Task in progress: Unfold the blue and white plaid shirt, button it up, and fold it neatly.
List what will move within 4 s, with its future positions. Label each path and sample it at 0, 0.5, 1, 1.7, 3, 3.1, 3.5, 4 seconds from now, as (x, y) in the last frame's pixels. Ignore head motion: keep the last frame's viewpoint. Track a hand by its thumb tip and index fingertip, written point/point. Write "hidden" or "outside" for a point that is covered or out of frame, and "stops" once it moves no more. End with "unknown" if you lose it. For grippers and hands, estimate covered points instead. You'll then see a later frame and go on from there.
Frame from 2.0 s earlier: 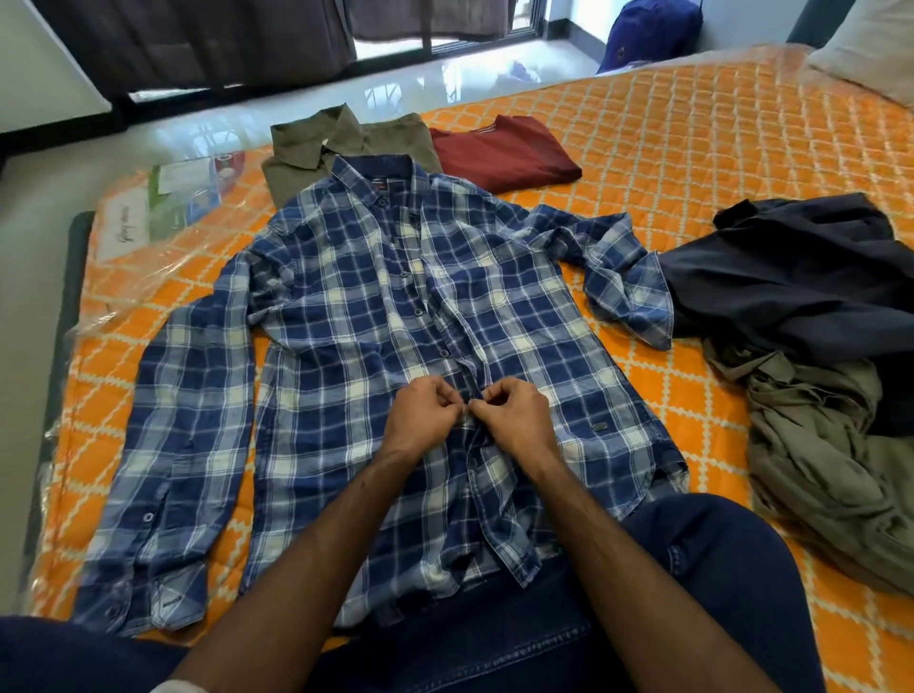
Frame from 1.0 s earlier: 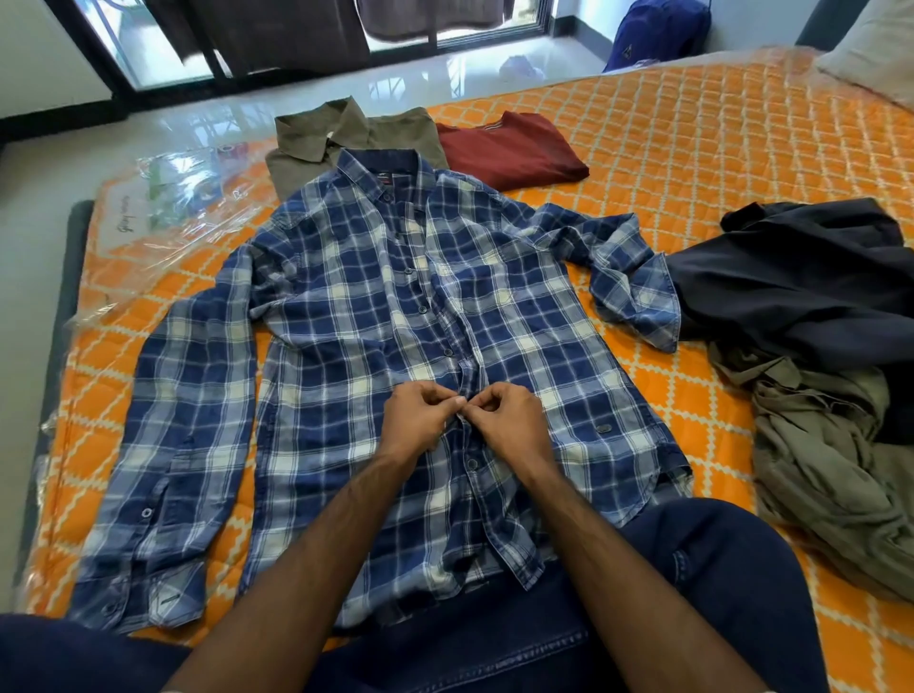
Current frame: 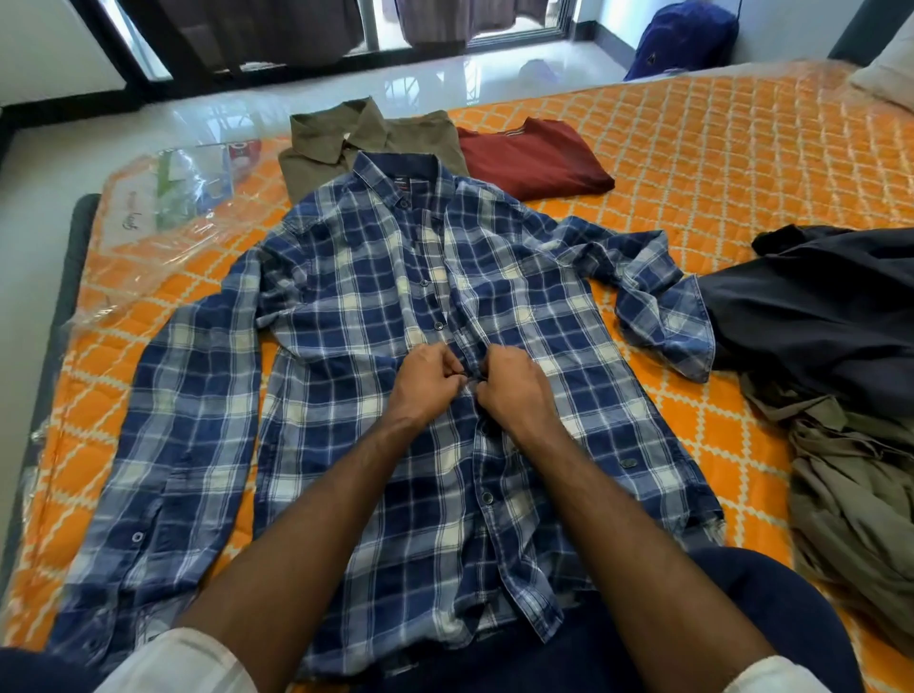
left hand: (461, 380)/(458, 373) (454, 374)/(456, 370) (465, 375)/(463, 369) (458, 376)/(454, 372) (438, 331)/(436, 325) (441, 333)/(437, 329) (441, 321)/(442, 323) (443, 330)/(440, 327)
right hand: (478, 380)/(487, 371) (468, 372)/(474, 370) (482, 372)/(487, 369) (478, 373)/(472, 372) (448, 336)/(456, 328) (458, 335)/(461, 328) (454, 319)/(457, 320) (453, 326)/(454, 321)

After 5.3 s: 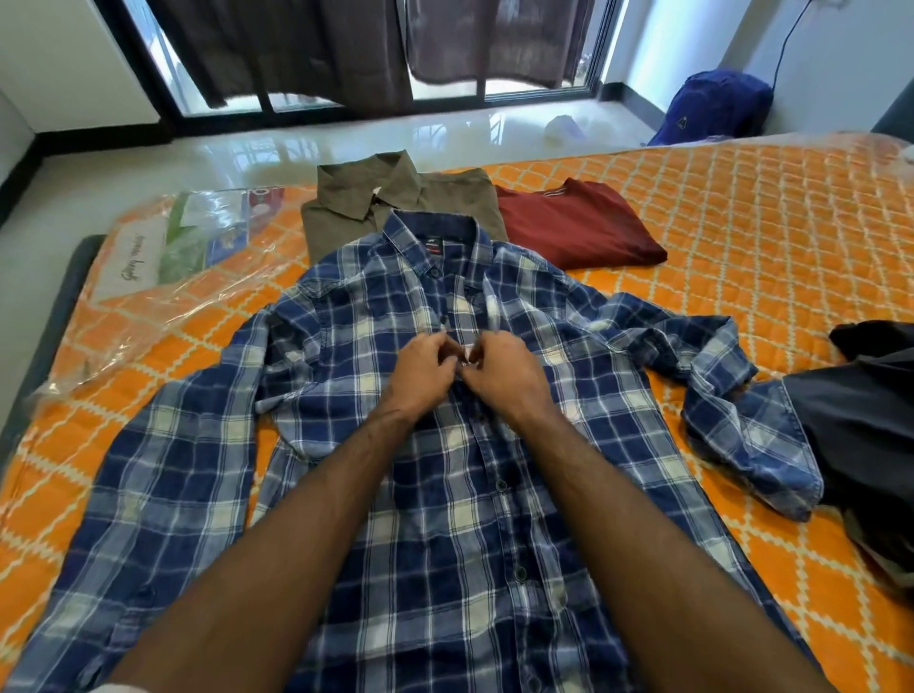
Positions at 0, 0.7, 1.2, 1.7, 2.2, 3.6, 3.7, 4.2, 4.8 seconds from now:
left hand: (450, 359)/(459, 353) (456, 365)/(456, 362) (461, 371)/(457, 367) (460, 372)/(456, 368) (458, 362)/(457, 365) (449, 312)/(445, 309) (450, 310)/(447, 308) (451, 326)/(451, 320) (452, 330)/(448, 326)
right hand: (464, 363)/(472, 358) (477, 359)/(481, 360) (474, 368)/(475, 365) (476, 370)/(475, 366) (464, 369)/(471, 374) (497, 334)/(509, 329) (503, 328)/(506, 332) (466, 320)/(468, 317) (467, 326)/(463, 326)

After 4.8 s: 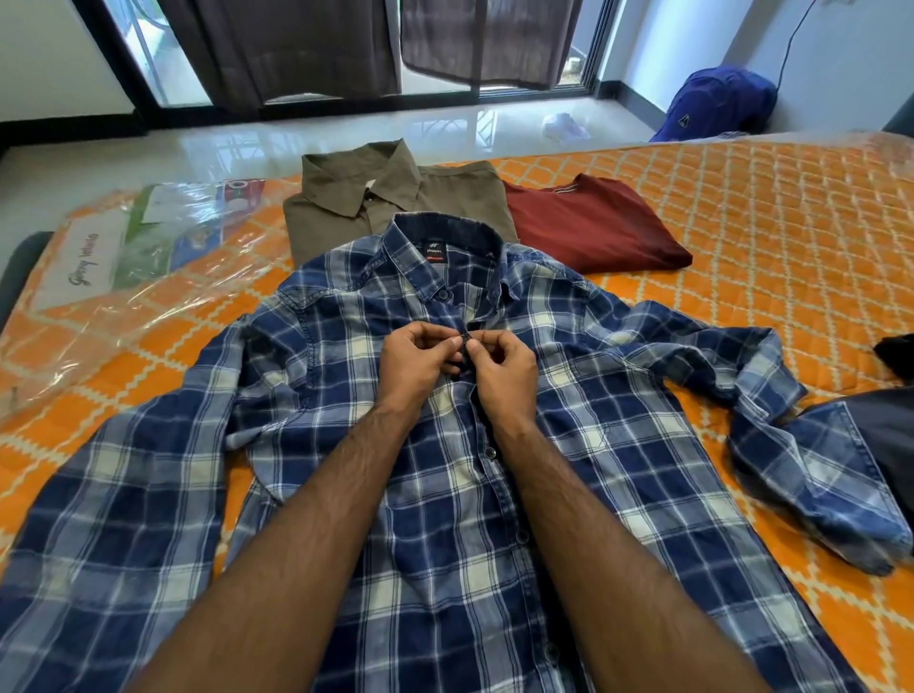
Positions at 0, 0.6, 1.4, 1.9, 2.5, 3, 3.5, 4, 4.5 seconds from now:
blue and white plaid shirt: (464, 507) (467, 508) (450, 493) (449, 492) (436, 503) (441, 510) (443, 512) (443, 509) (448, 552)
left hand: (458, 345)/(454, 340) (457, 344)/(456, 344) (439, 297)/(450, 273) (445, 288)/(444, 287) (452, 311)/(445, 299) (450, 318)/(455, 299) (448, 315)/(444, 280) (448, 296)/(428, 267) (400, 232)/(439, 159)
right hand: (476, 340)/(472, 340) (465, 346)/(471, 349) (477, 281)/(485, 286) (482, 301)/(485, 307) (459, 324)/(465, 319) (461, 324)/(463, 331) (465, 319)/(464, 328) (474, 329)/(480, 322) (584, 252)/(567, 244)

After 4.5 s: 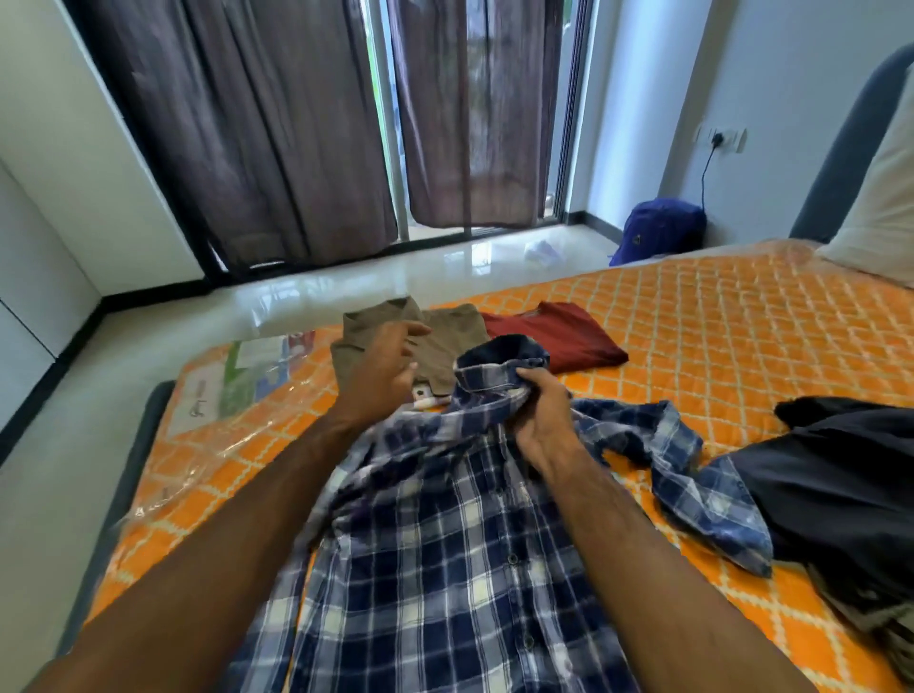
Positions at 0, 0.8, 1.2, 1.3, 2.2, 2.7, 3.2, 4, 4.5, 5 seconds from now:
blue and white plaid shirt: (450, 564) (571, 449) (491, 461) (451, 467) (368, 436) (431, 454) (532, 505) (706, 420) (636, 430) (653, 459)
left hand: (410, 370)/(428, 332) outside unknown
right hand: (514, 372)/(503, 369) outside (628, 205)/(698, 121) (598, 282)/(697, 183) (438, 281)/(477, 276) (736, 79)/(758, 104) outside outside outside outside

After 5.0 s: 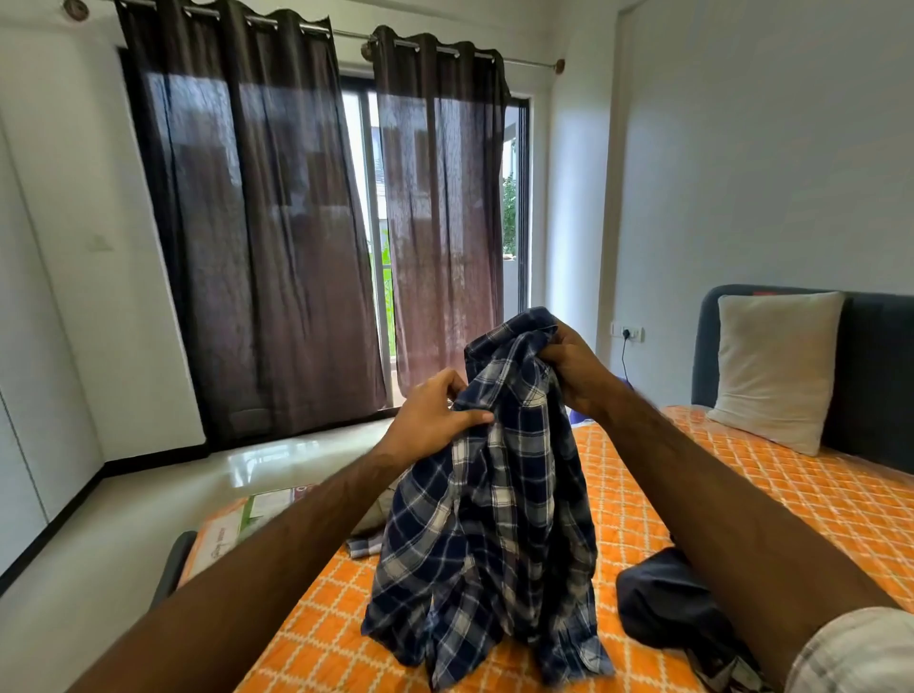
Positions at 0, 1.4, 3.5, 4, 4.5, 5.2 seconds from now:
blue and white plaid shirt: (493, 507) (433, 471) hidden (430, 592) (430, 607) (433, 599)
left hand: (494, 415)/(466, 403) (265, 314)/(275, 327) unknown
right hand: (523, 354)/(513, 332) (556, 308)/(555, 312) unknown

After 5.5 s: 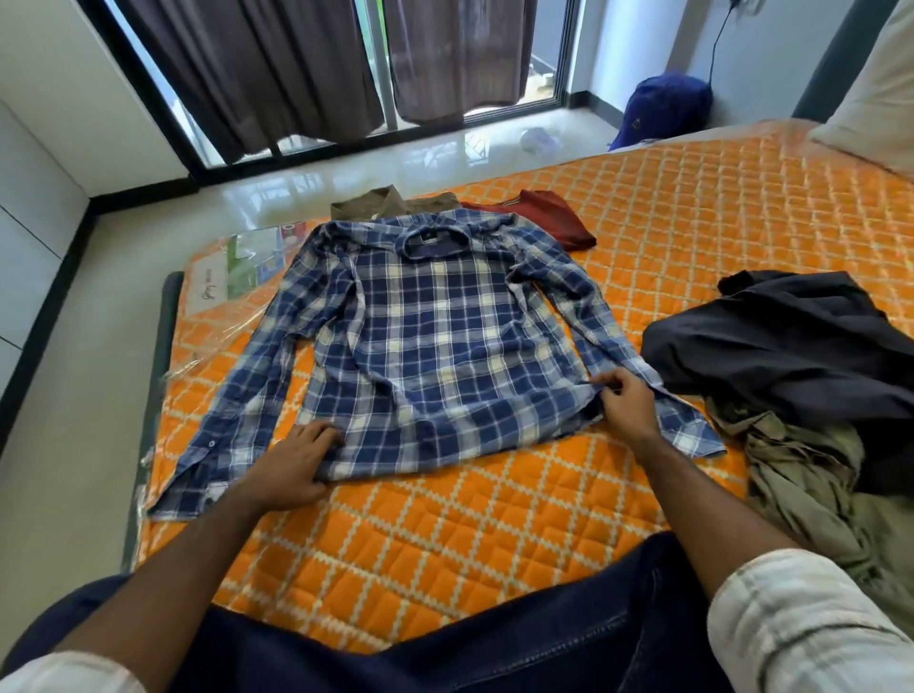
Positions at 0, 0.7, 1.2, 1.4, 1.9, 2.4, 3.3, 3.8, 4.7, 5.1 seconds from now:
blue and white plaid shirt: (443, 347) (421, 341) (413, 343) (411, 345) (412, 335) (437, 349) (434, 350) (420, 343) (438, 432) (435, 432)
left hand: (330, 484)/(339, 446) (346, 414)/(349, 411) (344, 405)/(353, 396) (297, 430)/(301, 413) (212, 394)/(231, 384) (279, 384)/(274, 392) (316, 416)/(317, 407) (243, 406)/(258, 387) (261, 539)/(267, 556) (419, 591)/(422, 547)
right hand: (611, 398)/(595, 389) (490, 401)/(498, 392) (459, 435)/(460, 428) (483, 425)/(473, 428) (613, 377)/(594, 368) (623, 382)/(601, 375) (598, 415)/(583, 407) (626, 403)/(611, 390) (632, 472)/(627, 472) (612, 513)/(584, 485)

